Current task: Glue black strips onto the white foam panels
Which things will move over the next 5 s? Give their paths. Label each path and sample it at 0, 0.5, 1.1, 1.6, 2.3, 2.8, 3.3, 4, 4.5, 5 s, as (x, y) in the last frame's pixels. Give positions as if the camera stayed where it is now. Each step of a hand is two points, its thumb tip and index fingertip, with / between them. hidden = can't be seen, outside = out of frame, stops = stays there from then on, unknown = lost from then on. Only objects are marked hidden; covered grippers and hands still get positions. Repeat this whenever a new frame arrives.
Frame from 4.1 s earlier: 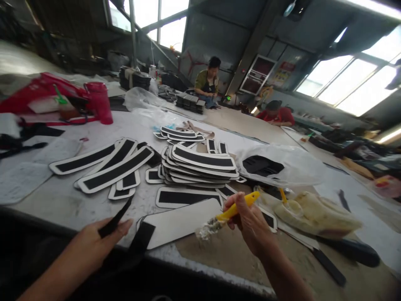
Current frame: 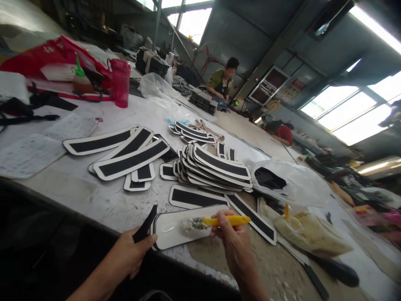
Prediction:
yellow-handled glue brush: (216, 222) (241, 220) (244, 221) (288, 243) (203, 215) (229, 211) (281, 209) (236, 211) (258, 225) (259, 206)
bunch of black strips: (145, 226) (146, 225) (148, 225) (147, 225) (145, 225) (144, 228) (146, 227) (144, 226) (140, 225) (125, 228)
white foam panel: (191, 227) (191, 227) (190, 225) (229, 234) (258, 260) stops
white foam panel: hidden hidden hidden (193, 231) (193, 231) (193, 231) (193, 231) (193, 226) (206, 217) (215, 201)
left hand: (160, 230)/(152, 240) (163, 230)/(153, 242) (165, 234)/(141, 258) (165, 233)/(153, 242) (162, 230)/(152, 242) (160, 231)/(151, 241) (163, 234)/(150, 249) (161, 232)/(152, 241) (158, 230)/(147, 243) (144, 235)/(131, 251)
right hand: (217, 214)/(215, 218) (242, 213)/(241, 215) (243, 221)/(242, 228) (272, 238)/(277, 249) (222, 188)/(209, 205) (242, 195)/(231, 207) (272, 198)/(264, 209) (229, 214)/(231, 219) (241, 209)/(246, 216) (249, 201)/(255, 210)

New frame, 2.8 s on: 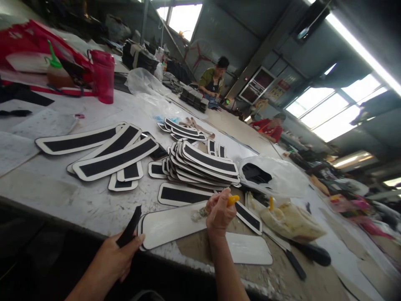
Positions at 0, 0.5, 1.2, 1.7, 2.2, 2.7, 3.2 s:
yellow-handled glue brush: (216, 207) (263, 201) (224, 206) (244, 218) (245, 200) (182, 221) hidden
bunch of black strips: (130, 228) (131, 227) (130, 226) (126, 225) (108, 230) (115, 230) (113, 231)
white foam panel: (177, 225) (177, 225) (182, 222) (194, 213) (203, 197) stops
left hand: (147, 231)/(138, 241) (150, 233)/(137, 249) (148, 231)/(138, 241) (145, 229)/(134, 244) (129, 235)/(116, 253) (139, 235)/(128, 252) (136, 236)/(118, 262)
right hand: (228, 190)/(218, 202) (255, 192)/(248, 202) (217, 210)/(220, 213) (228, 204)/(233, 211) (236, 196)/(242, 204) (201, 193)/(188, 210) unknown

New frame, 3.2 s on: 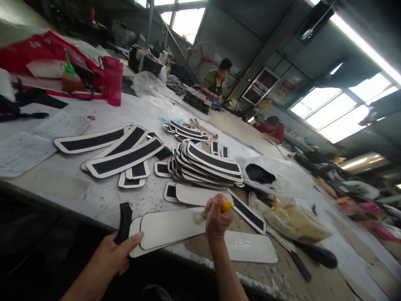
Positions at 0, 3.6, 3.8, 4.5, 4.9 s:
yellow-handled glue brush: hidden (185, 222) (202, 221) (254, 217) (242, 234)
bunch of black strips: (124, 224) (124, 225) (123, 225) (106, 229) (81, 235)
white foam panel: (135, 238) (135, 238) (135, 238) (135, 245) (134, 228)
left hand: (146, 229)/(129, 252) (148, 228)/(132, 246) (146, 230)/(126, 249) (134, 239)/(107, 262) (117, 239)/(86, 269)

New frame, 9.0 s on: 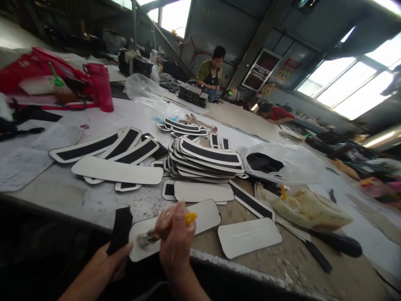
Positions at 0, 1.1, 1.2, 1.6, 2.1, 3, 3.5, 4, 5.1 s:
yellow-handled glue brush: (167, 230) (131, 282) (132, 285) (161, 271) (183, 236) (174, 220) (181, 219) (214, 209) (225, 215)
bunch of black strips: hidden (58, 264) (63, 266) (69, 263) (83, 256) (111, 230) (114, 230) (114, 233) hidden
single black strip: hidden (100, 292) (102, 293) (133, 287) (175, 246) (172, 230) stops
right hand: (182, 210)/(170, 233) outside/(115, 296) outside/(112, 300) (139, 288)/(150, 293) (167, 242)/(179, 246) (166, 228)/(175, 230) (172, 228)/(179, 229) (209, 210)/(211, 211) (215, 212)/(210, 216)

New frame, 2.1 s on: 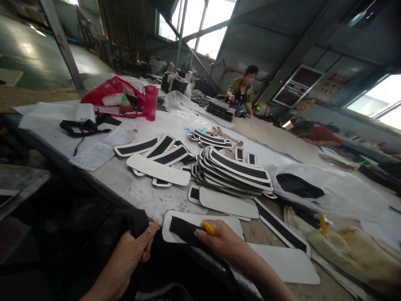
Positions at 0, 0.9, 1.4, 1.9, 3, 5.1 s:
yellow-handled glue brush: (212, 233) (201, 219) (207, 220) (238, 220) (250, 229) (252, 225)
bunch of black strips: (137, 225) (153, 213) (155, 213) (154, 216) hidden hidden
white foam panel: (203, 228) (203, 228) (203, 228) (199, 228) (197, 233) (194, 234)
single black strip: (204, 240) (199, 227) (202, 229) (199, 227) (198, 232) (195, 233)
left hand: (159, 222)/(153, 239) (172, 218)/(163, 232) (172, 221)/(165, 231) (173, 224)/(160, 236) unknown
right hand: (197, 234)/(208, 241) (194, 224)/(202, 228) (199, 226)/(205, 229) (233, 219)/(235, 221) (240, 224)/(234, 226) (232, 221)/(238, 221)

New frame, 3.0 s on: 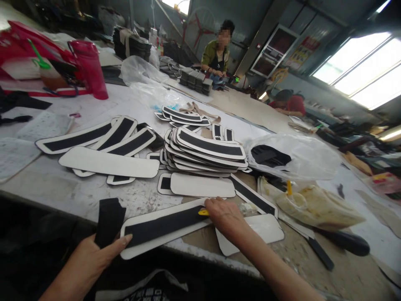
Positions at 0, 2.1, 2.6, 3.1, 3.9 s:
yellow-handled glue brush: (224, 211) (227, 206) (225, 203) (248, 226) (246, 264)
white foam panel: (170, 227) (167, 228) (169, 229) (170, 232) (168, 240)
single black strip: (170, 226) (167, 228) (169, 228) (169, 233) (167, 240)
right hand: (214, 208)/(209, 211) (207, 206)/(214, 204) (212, 204)/(222, 211) (223, 208)/(236, 217) (228, 231)/(235, 244)

